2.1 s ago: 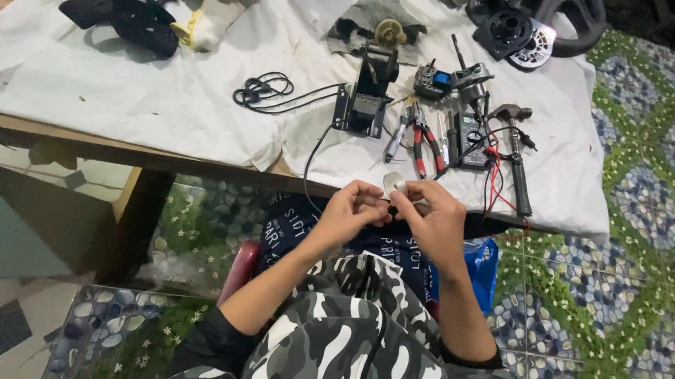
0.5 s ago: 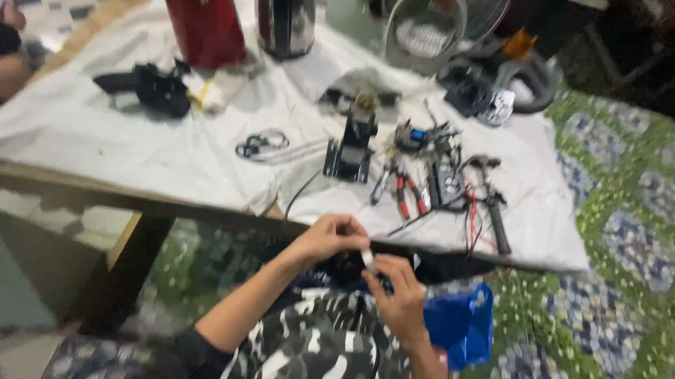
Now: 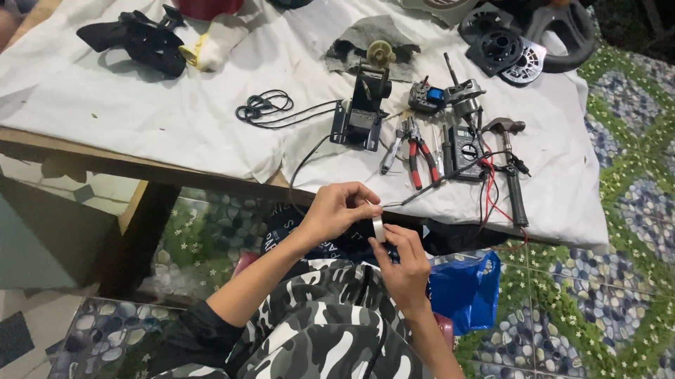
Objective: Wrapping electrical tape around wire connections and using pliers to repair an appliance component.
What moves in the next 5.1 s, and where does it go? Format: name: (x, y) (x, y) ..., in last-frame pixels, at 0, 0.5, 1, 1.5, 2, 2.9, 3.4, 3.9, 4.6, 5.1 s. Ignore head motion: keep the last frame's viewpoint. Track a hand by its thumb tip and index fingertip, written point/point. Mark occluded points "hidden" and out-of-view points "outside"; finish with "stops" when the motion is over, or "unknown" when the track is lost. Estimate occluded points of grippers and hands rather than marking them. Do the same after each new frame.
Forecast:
roll of clear tape: (379, 227) (355, 222) (356, 225) (364, 225) (360, 215) (376, 221) (379, 242) (380, 236) (379, 232) (371, 229)
black power cord with plug: (392, 205) (368, 207) (370, 208) (376, 215) (376, 222) (389, 214) (385, 221) (391, 223) (392, 212) (385, 211)
left hand: (378, 212)/(376, 206) (352, 208)/(346, 210) (353, 214)/(347, 214) (356, 231)/(352, 226) (360, 234)/(341, 211) (359, 228)/(369, 218) (375, 232)/(381, 223) (379, 232)/(386, 227) (377, 221)/(380, 214) (372, 217)/(370, 218)
right hand: (373, 242)/(384, 233) (355, 238)/(360, 228) (353, 246)/(356, 231) (364, 244)/(367, 230) (379, 237)/(388, 223) (378, 237)/(382, 224) (380, 246)/(383, 239) (383, 245)/(383, 240) (383, 241)/(378, 240) (376, 240)/(369, 239)

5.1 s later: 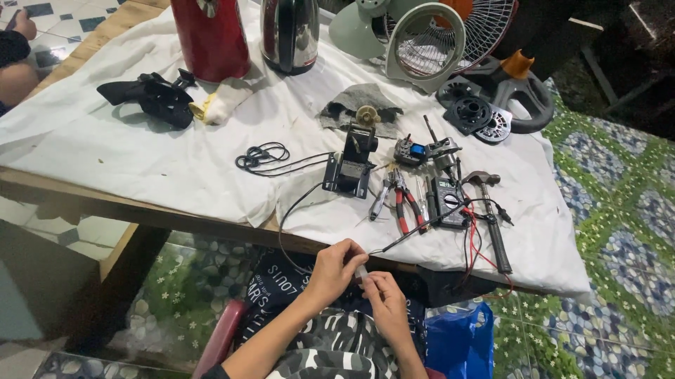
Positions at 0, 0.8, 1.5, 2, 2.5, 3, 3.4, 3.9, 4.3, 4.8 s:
roll of clear tape: (362, 272) (358, 266) (371, 259) (389, 241) (405, 244) (401, 255) (389, 242) (383, 243) (383, 243) (361, 233)
black power cord with plug: (374, 253) (374, 269) (385, 262) (379, 249) (403, 227) (402, 235) (402, 245) (399, 247) (401, 245) (385, 249)
left hand: (363, 259)/(360, 260) (353, 284)/(351, 277) (364, 278)/(368, 263) (376, 257)/(374, 250) (388, 233)/(397, 227) (386, 244)/(382, 235) (385, 257)/(378, 246) (384, 264)/(385, 243) (384, 272)/(383, 243) (374, 241)/(371, 229)
right hand: (366, 283)/(360, 282) (362, 282)/(360, 268) (380, 285)/(388, 270) (390, 248)/(399, 232) (399, 260)/(414, 250) (407, 263)/(398, 252) (390, 260)/(398, 244) (402, 254)/(415, 248) (390, 254)/(401, 232) (377, 258)/(390, 241)

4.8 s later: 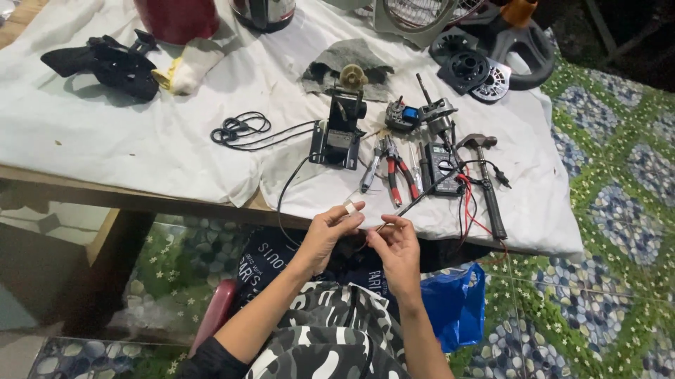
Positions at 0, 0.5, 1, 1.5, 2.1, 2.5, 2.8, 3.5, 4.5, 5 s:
roll of clear tape: (351, 210) (347, 199) (350, 204) (347, 199) (356, 183) (359, 187) (358, 190) (356, 206) (354, 218) (339, 197)
red and black pliers: (397, 169) (397, 169) (395, 162) (422, 138) (374, 257) (366, 249) (368, 247) (364, 245) (359, 258) (423, 240)
black power cord with plug: (378, 226) (386, 212) (379, 219) (379, 219) (375, 207) (385, 204) (388, 205) (388, 213) (377, 223) (358, 203)
left hand: (366, 218)/(363, 204) (367, 209)/(339, 186) (358, 208)/(357, 195) (357, 198)/(355, 191) (364, 187)/(357, 182) (365, 188)/(356, 183) (364, 191)/(355, 186) (359, 205)/(348, 199) (338, 202)/(345, 216) (321, 183)/(325, 192)
right hand: (369, 234)/(383, 215) (409, 201)/(416, 193) (391, 179)/(401, 177) (441, 138)/(437, 137) (395, 261)/(365, 255) (386, 249)/(367, 252) (388, 245)/(378, 254) (376, 251)/(362, 254) (372, 249)/(363, 268) (446, 243)/(413, 244)

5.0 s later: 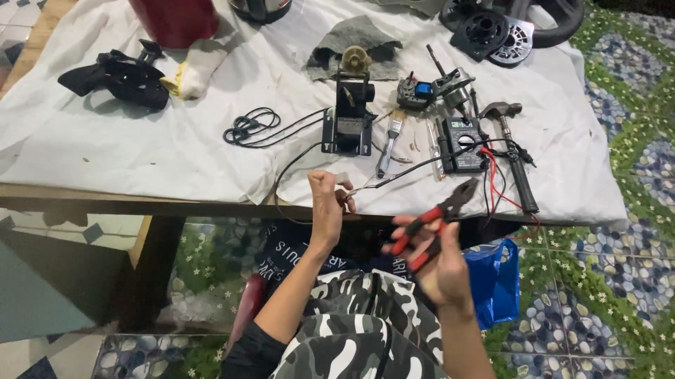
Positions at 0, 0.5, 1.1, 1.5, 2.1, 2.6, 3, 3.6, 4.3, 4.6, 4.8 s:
roll of clear tape: (340, 183) (333, 178) (369, 194) (561, 171) (568, 195) stops
red and black pliers: (435, 220) (452, 183) (470, 197) stops
black power cord with plug: (364, 187) (371, 190) (424, 182) (378, 197) (374, 192) (374, 186) (368, 179) (368, 183) (370, 183) (376, 186) (381, 188)
left hand: (326, 170)/(331, 179) (318, 176)/(343, 183) (364, 210)/(365, 197) (358, 181)/(364, 180) (363, 201)/(362, 187) (367, 190)/(364, 192) (357, 182)/(352, 199) (359, 188)/(355, 189) (353, 177)/(353, 194) (354, 175)/(353, 200) (361, 178)/(359, 206)
right hand: (461, 221)/(425, 225) (445, 197)/(466, 188) (374, 196)/(372, 181) (570, 171)/(569, 171) (385, 197)/(387, 177) (383, 182)/(383, 184) (389, 179)/(396, 158) (387, 175)/(388, 167) (404, 171)/(411, 172) (430, 172)/(432, 174) (441, 174)/(444, 176)

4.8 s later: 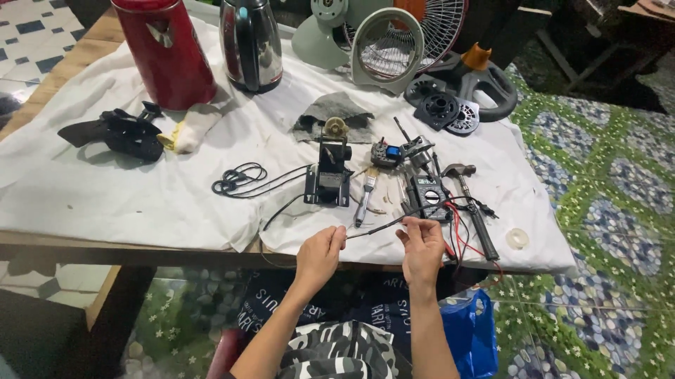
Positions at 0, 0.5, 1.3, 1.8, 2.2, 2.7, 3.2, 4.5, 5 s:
black power cord with plug: (359, 235) (327, 220) (327, 232) (328, 234) (336, 240) (355, 250) (348, 252) (180, 224) (180, 224)
left hand: (341, 226)/(339, 252) (305, 226)/(312, 243) (310, 228)/(313, 240) (315, 235)/(312, 236) (331, 239)/(320, 258) (329, 262)/(339, 244) (315, 264)/(320, 259) (214, 126)/(204, 101) (323, 202)/(303, 162)
right hand: (411, 222)/(414, 224) (457, 243)/(463, 240) (378, 252)/(394, 254) (404, 247)/(410, 232) (341, 255)/(343, 229) (375, 247)/(370, 231) (490, 199)/(484, 193) (307, 307)/(301, 270) (309, 306)/(301, 287)

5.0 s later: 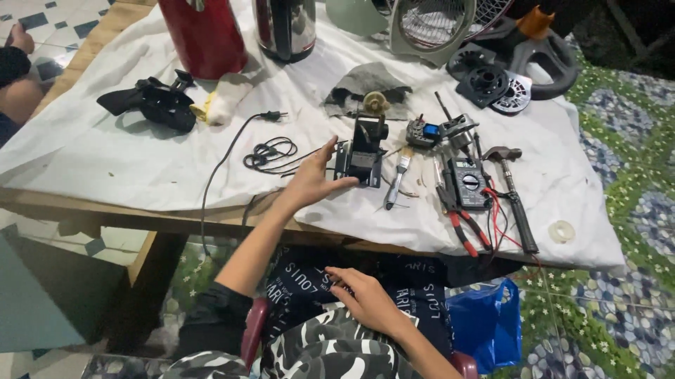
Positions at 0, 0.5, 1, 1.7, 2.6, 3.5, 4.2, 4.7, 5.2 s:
black motor assembly with brass wheel: (364, 148) (368, 147) (364, 155) (368, 161) (369, 162) (355, 167) stops
small black wired component: hidden hidden hidden hidden hidden hidden (406, 239) (429, 200) (451, 194)
left hand: (355, 185)/(335, 140) (376, 164)/(356, 124) (361, 145)/(355, 125) (373, 154)/(372, 125) (374, 160)/(364, 130) (361, 162)/(350, 135) (394, 237)/(391, 220) (396, 251)/(395, 237) (415, 227)/(414, 215)
right hand: (335, 291)/(327, 271) (341, 294)/(332, 274) (342, 297)/(334, 277) (341, 297)/(334, 281) (355, 279)/(349, 263) (389, 190)/(392, 182) (420, 246)/(422, 233) (434, 213)/(433, 204) (447, 202)/(453, 202)

